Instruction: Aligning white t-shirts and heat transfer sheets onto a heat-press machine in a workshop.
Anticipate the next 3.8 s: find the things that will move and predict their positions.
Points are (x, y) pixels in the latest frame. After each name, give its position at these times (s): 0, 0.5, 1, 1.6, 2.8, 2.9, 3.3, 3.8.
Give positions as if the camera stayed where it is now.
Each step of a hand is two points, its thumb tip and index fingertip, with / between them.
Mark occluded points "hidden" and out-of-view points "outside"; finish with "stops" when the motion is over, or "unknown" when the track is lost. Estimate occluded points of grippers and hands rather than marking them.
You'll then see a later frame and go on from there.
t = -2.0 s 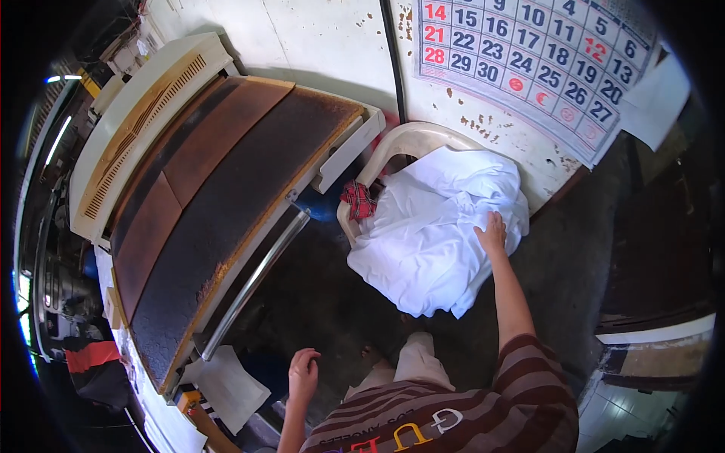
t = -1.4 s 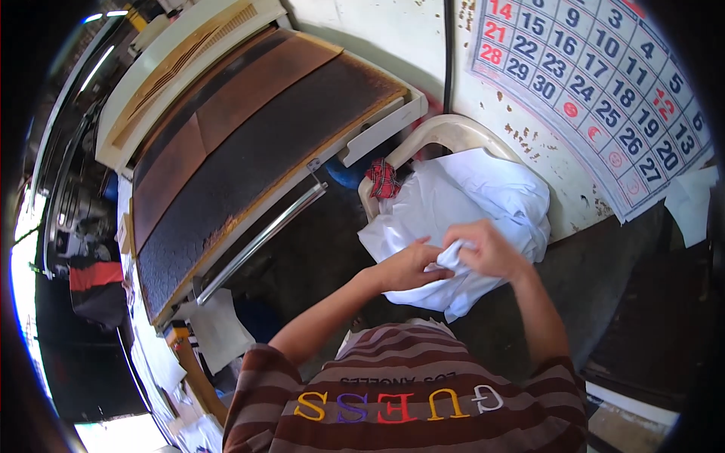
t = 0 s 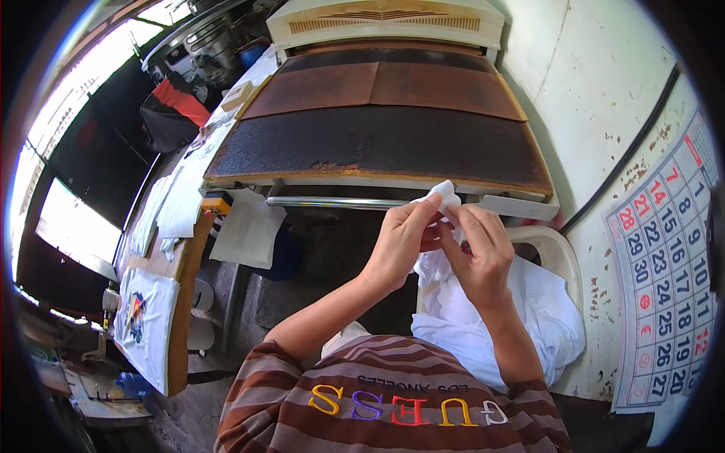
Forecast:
white t-shirt panel: (434, 260) (363, 256) (256, 210) (178, 151) (291, 150) (293, 151) (289, 158) (255, 153)
white t-shirt panel: (444, 266) (394, 253) (453, 271) (484, 267) (458, 149) stops
left hand: (433, 197)/(451, 211) (369, 186)/(373, 192) (187, 204)/(196, 198) (150, 147)/(162, 132) (236, 159)/(236, 151) (232, 187)/(230, 181) (251, 190)/(250, 196) (187, 142)/(199, 134)
right hand: (453, 223)/(457, 212) (380, 185)/(379, 184) (525, 279)/(524, 269) (577, 111)/(574, 110) (334, 158)/(334, 158) (333, 171)/(335, 168) (307, 171)/(312, 163) (344, 118)/(352, 112)

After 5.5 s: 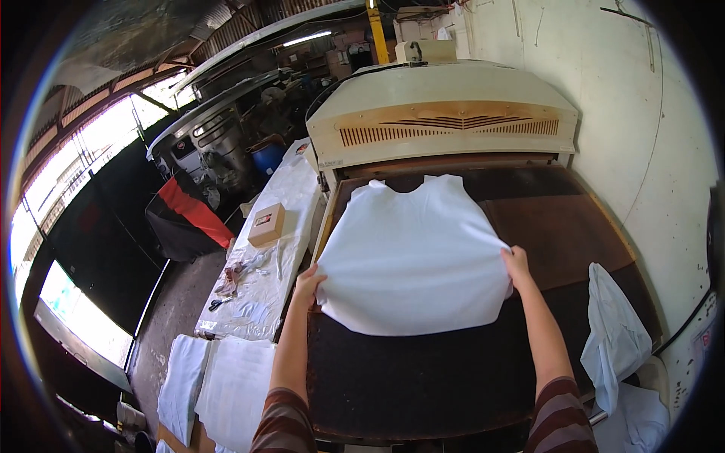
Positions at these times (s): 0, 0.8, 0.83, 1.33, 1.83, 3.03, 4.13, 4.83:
white t-shirt panel: (410, 255) (410, 288) (408, 289) (417, 286) stops
white t-shirt panel: (614, 334) (614, 334) (614, 334) (614, 334) (607, 340) (652, 301) (578, 155) (566, 253)
left hand: (324, 276)/(315, 263) (310, 350)/(310, 341) (309, 351)/(307, 342) (324, 369)/(320, 356) (487, 445)/(488, 439) (663, 249)/(649, 219) (521, 138)/(499, 116) (526, 293)/(503, 280)
right hand: (500, 249)/(504, 255) (519, 330)/(524, 331) (516, 330)/(522, 331) (536, 377)/(542, 374) (625, 390)/(626, 390) unknown

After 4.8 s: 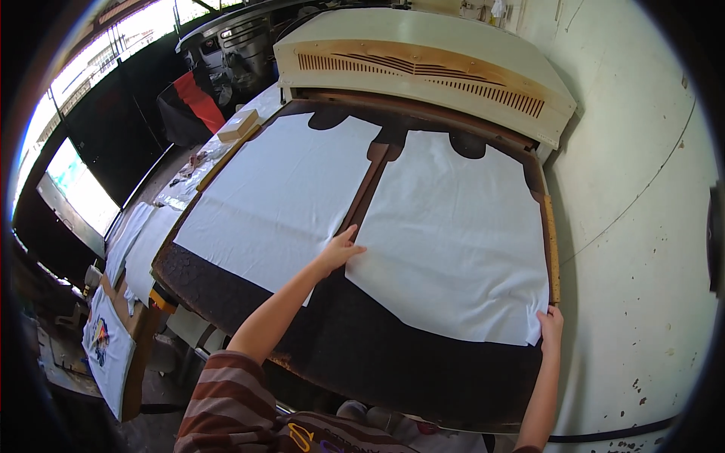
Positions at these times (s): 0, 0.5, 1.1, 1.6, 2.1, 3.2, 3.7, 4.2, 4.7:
white t-shirt panel: (453, 238) (448, 250) (394, 225) stops
printed heat transfer sheet: (149, 245) (149, 245) (149, 245) (149, 245) (167, 252) (124, 218) (201, 173) (221, 177) (288, 169)
left hand: (368, 251)/(359, 228) (337, 281)/(341, 278) (314, 281)/(314, 271) (142, 292)/(143, 293) (164, 302)/(164, 306) (112, 250)/(111, 245) (166, 178)/(166, 174) (173, 174)/(177, 170) (233, 185)/(233, 180)
right hand: (543, 312)/(545, 309) (546, 346)/(547, 352) (543, 328)/(547, 325) (433, 328)/(438, 324) (256, 293)/(258, 286) (163, 234)/(180, 242) (245, 213)/(251, 211) (254, 221)/(253, 220) (308, 195)/(322, 191)

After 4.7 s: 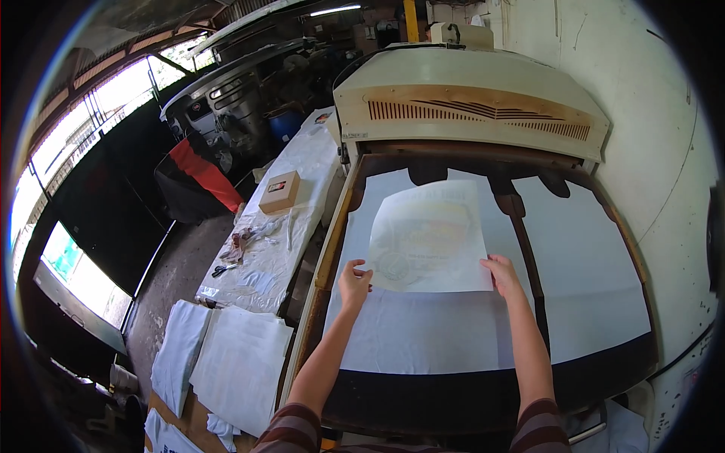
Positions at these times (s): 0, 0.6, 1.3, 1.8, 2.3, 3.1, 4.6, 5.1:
printed heat transfer sheet: (240, 365) (240, 365) (240, 365) (240, 365) (240, 365) (251, 359) (531, 347) (473, 407)
printed heat transfer sheet: hidden hidden hidden hidden hidden (245, 369) (559, 377) outside
left hand: (368, 272)/(362, 265) (371, 271)/(374, 267) (380, 292)/(378, 280) (388, 300)/(380, 284) (392, 302)/(382, 281) (261, 425)/(266, 428) (513, 435)/(498, 421) outside
right hand: (479, 263)/(480, 255) (480, 280)/(483, 268) (489, 286)/(489, 279) (493, 291)/(484, 279) (492, 290)/(483, 280) (525, 333)/(520, 320) (608, 334)/(603, 321) (548, 413)/(544, 399)

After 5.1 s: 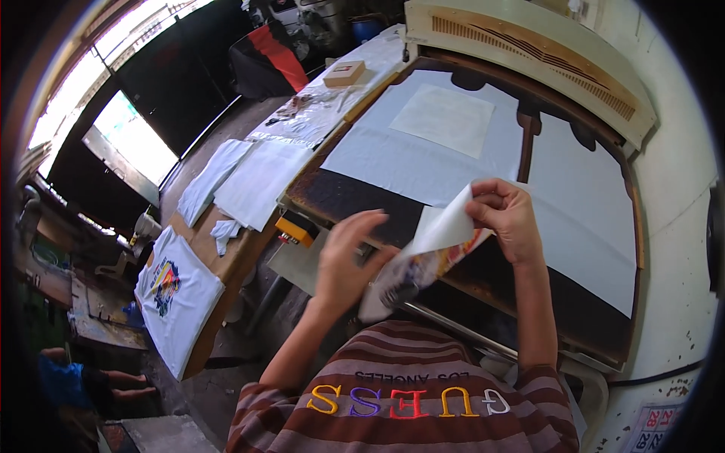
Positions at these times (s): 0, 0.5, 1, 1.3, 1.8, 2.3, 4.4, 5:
printed heat transfer sheet: (431, 251) (417, 248) (409, 247) (413, 246) (412, 249) (403, 247) (599, 191) (595, 203)
printed heat transfer sheet: (431, 258) (429, 255) (426, 263) (427, 265) (426, 272) (427, 266) (260, 165) (260, 165)
left hand: (389, 250)/(377, 218) (389, 247)/(378, 211) (371, 242)/(381, 226) (370, 238)/(386, 248) (354, 231)/(377, 257) (363, 233)/(384, 238) (470, 174)/(471, 162) (558, 190)/(554, 197)
right hand: (470, 205)/(471, 194) (393, 220)/(390, 210) (386, 231)/(385, 220) (389, 229)/(385, 199) (392, 236)/(387, 215) (391, 233)/(388, 225) (615, 255)/(615, 253) (612, 246)/(614, 243)

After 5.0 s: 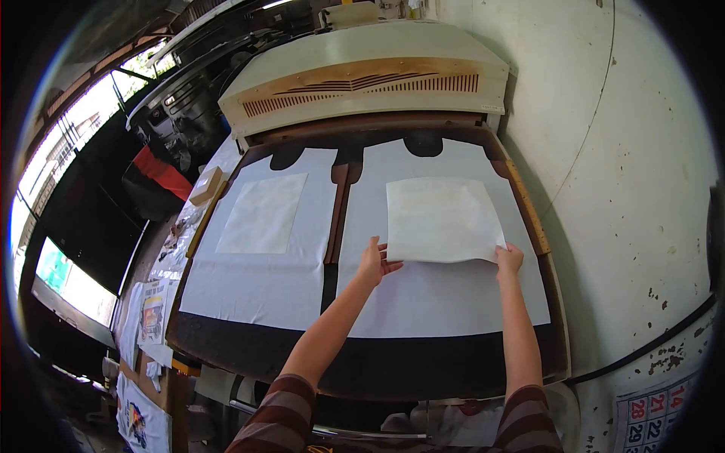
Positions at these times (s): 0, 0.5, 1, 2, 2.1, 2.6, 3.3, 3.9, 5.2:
printed heat transfer sheet: (444, 221) (449, 217) (433, 207) stops
left hand: (381, 238)/(389, 243) (402, 244)/(404, 231) (386, 245)/(386, 233) (384, 243)/(380, 231) (383, 244)/(380, 232) (382, 243)/(381, 231) (391, 255)/(385, 245) unknown
right hand: (496, 247)/(499, 242) (502, 240)/(503, 233) (492, 232)/(492, 226) (491, 238)/(490, 229) (491, 240)/(490, 231) (489, 237)/(488, 228) (492, 252)/(487, 241) (492, 249)/(488, 241) (372, 418)/(380, 426)

